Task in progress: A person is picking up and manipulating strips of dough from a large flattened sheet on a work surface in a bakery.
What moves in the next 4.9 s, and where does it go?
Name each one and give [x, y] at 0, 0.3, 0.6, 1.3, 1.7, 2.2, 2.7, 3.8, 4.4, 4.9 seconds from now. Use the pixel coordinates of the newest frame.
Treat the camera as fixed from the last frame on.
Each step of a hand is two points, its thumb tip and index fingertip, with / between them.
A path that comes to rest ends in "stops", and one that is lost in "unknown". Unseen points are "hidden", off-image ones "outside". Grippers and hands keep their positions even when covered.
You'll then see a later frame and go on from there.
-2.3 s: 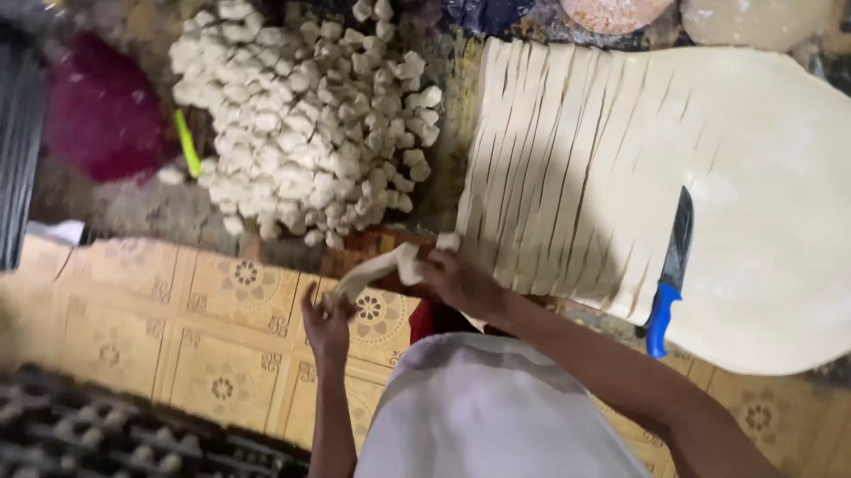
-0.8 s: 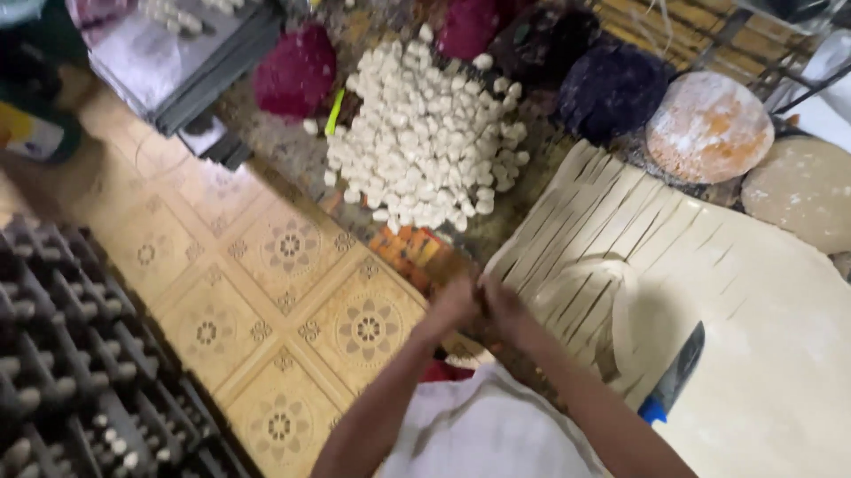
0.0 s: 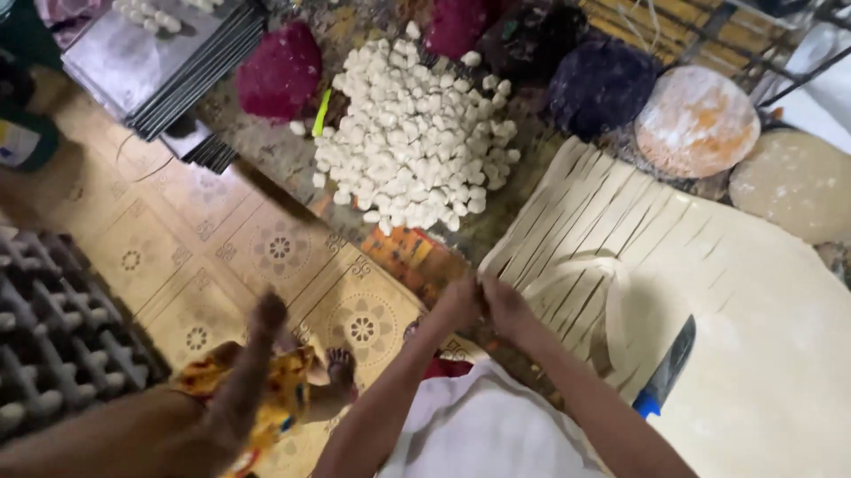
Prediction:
long dough strip: [585, 264] [581, 273] [589, 282] [606, 284] [589, 283] [583, 296] [573, 297] [570, 315] [573, 315] [585, 322]
left hand: [484, 297]/[477, 290] [477, 284]/[464, 302] [471, 255]/[448, 221] [482, 244]/[461, 212] [491, 292]/[479, 304] [489, 290]/[492, 291] [475, 234]/[455, 220] [476, 298]/[475, 301] [486, 302]/[486, 298] [490, 240]/[471, 216]
right hand: [483, 282]/[477, 304] [485, 311]/[486, 314] [480, 293]/[479, 289] [489, 296]/[489, 300] [488, 329]/[495, 311] [484, 293]/[491, 265] [482, 311]/[472, 301] [498, 312]/[490, 299] [476, 315]/[488, 290] [491, 259]/[493, 275]

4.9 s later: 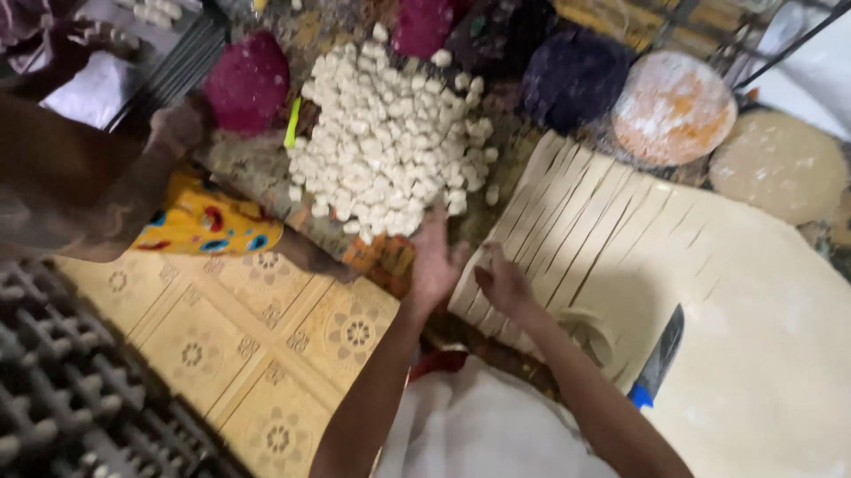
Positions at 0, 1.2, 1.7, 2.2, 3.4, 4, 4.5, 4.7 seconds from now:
long dough strip: [572, 319] [559, 329] [513, 317] [482, 300] [484, 285] [479, 299] stops
left hand: [470, 242]/[449, 219] [478, 265]/[469, 277] [491, 293]/[485, 300] [472, 243]/[460, 245] [474, 242]/[454, 229] [477, 261]/[467, 280] [482, 275]/[474, 290] [479, 264]/[469, 282]
right hand: [473, 262]/[476, 277] [482, 310]/[488, 312] [504, 322]/[490, 290] [488, 314]/[485, 302] [489, 304]/[485, 285] [484, 306]/[485, 308] [475, 290]/[481, 282] [480, 288]/[481, 302]

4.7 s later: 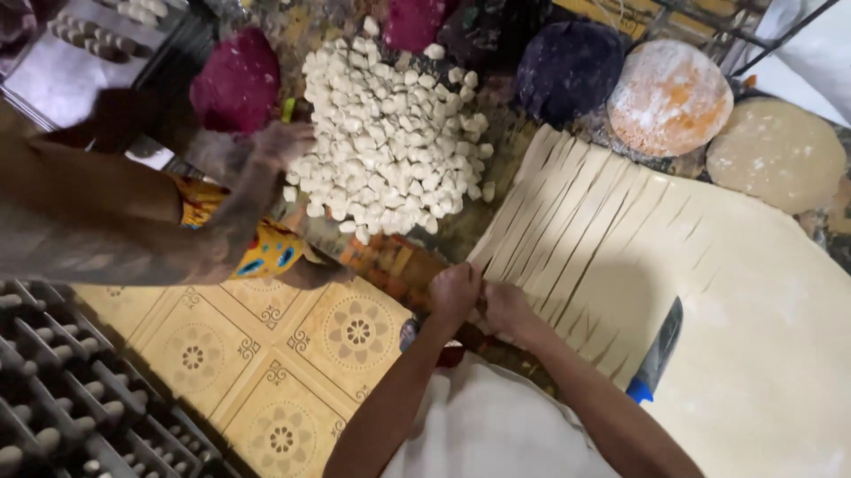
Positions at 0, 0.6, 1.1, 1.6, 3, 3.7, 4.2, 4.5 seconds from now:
long dough strip: [479, 300] [489, 314] [484, 310] [479, 306] hidden hidden hidden hidden
left hand: [478, 268]/[468, 285] [482, 289]/[475, 298] [473, 272]/[465, 248] [476, 264]/[466, 282] [451, 293]/[445, 286] [509, 218]/[511, 209] [552, 144]/[545, 123] [550, 141]/[550, 127]
right hand: [479, 292]/[481, 306] [474, 317]/[486, 291] [487, 299]/[491, 274] [483, 311]/[488, 317] [513, 328]/[522, 323] [546, 257]/[500, 272] [584, 256]/[555, 265] [531, 213]/[502, 228]

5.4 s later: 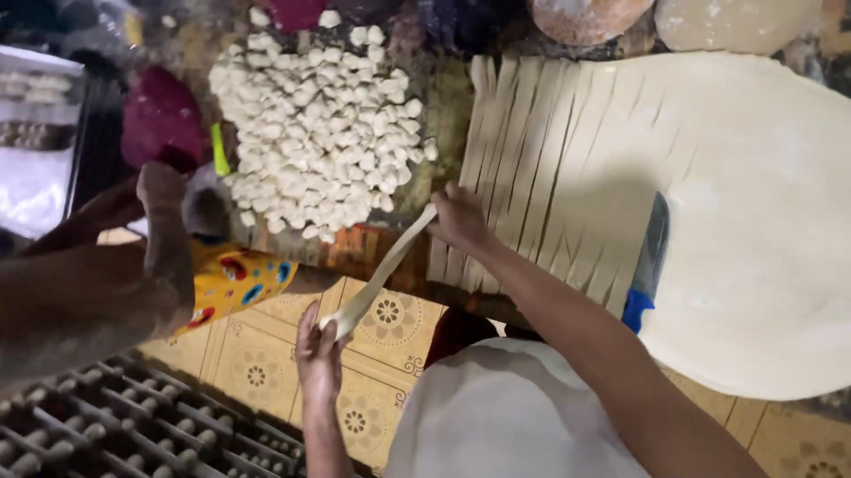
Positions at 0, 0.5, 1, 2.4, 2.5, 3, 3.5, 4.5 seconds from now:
long dough strip: [383, 270] [377, 268] [552, 185] [540, 190] [553, 202] [546, 193] stops
left hand: [330, 325]/[320, 306] [332, 267]/[326, 254] [423, 253]/[425, 278] [401, 212]/[401, 226] [393, 209]/[372, 191] [422, 229]/[424, 250] [441, 243]/[442, 252] [416, 204]/[414, 220]
right hand: [431, 227]/[439, 213] [447, 286]/[435, 270] [439, 294]/[462, 283] [435, 284]/[436, 274] [437, 267]/[435, 255] [436, 254]/[441, 265] [433, 257]/[429, 246] [437, 265]/[439, 263]

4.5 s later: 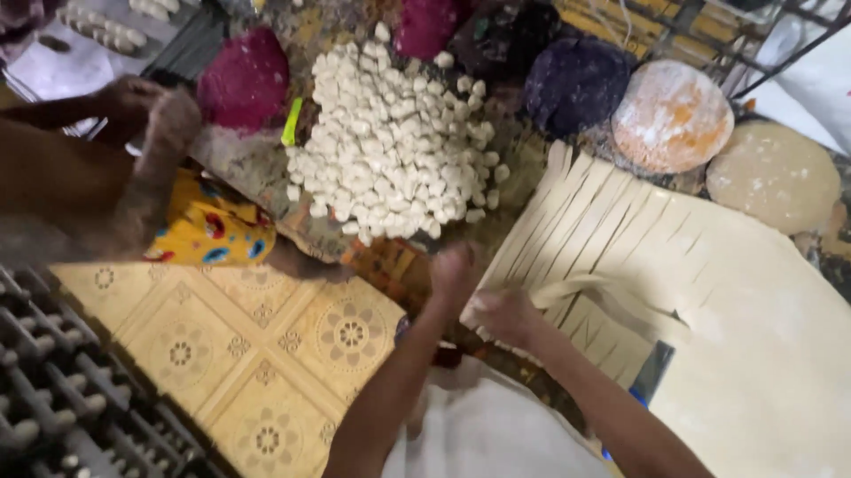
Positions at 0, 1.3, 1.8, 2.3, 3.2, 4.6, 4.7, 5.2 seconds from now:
long dough strip: [585, 283] [594, 306] [602, 309] [606, 322] [599, 323] [597, 331] [597, 336] [562, 329]
left hand: [477, 245]/[466, 258] [490, 269]/[477, 288] [497, 291]/[487, 295] [481, 255]/[462, 227] [493, 301]/[491, 294] [486, 283]/[484, 254] [501, 309]/[502, 294] [475, 243]/[465, 239]
right hand: [484, 307]/[486, 306] [491, 307]/[498, 305] [492, 304]/[490, 291] [505, 283]/[496, 290] [494, 300]/[489, 294] [497, 276]/[492, 278] [497, 317]/[491, 292] [474, 314]/[480, 314]

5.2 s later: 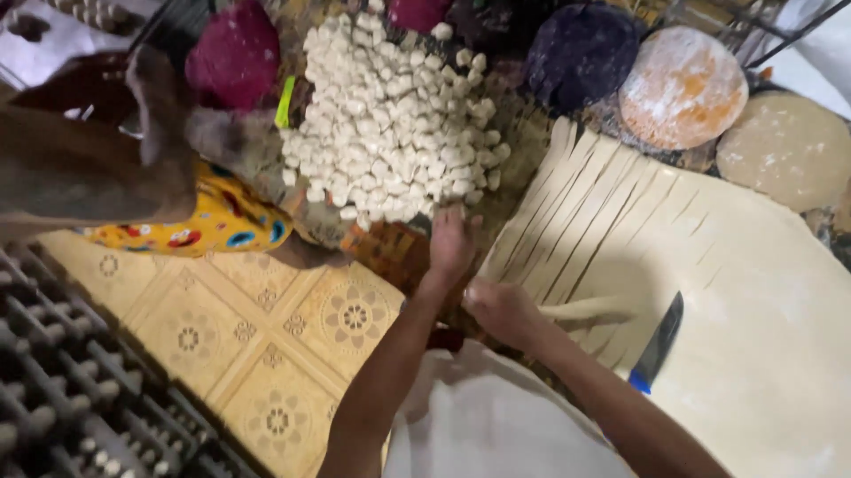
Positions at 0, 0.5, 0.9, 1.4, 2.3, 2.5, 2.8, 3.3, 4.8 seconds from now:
long dough strip: [565, 312] [555, 303] [554, 305] [557, 302] [531, 306] [497, 298] [492, 266] [483, 299] [470, 287]
left hand: [476, 225]/[466, 221] [485, 275]/[485, 273] [491, 255]/[477, 275] [493, 274]/[490, 277] [485, 275]/[478, 283] [482, 247]/[471, 265] [485, 249]/[480, 218] [489, 277]/[481, 275] [466, 206]/[448, 205]
right hand: [475, 297]/[481, 298] [491, 292]/[487, 284] [490, 301]/[492, 294] [497, 290]/[492, 274] [484, 305]/[486, 290] [501, 305]/[494, 298] [483, 242]/[485, 260] [481, 298]/[491, 276] [468, 289]/[485, 285]

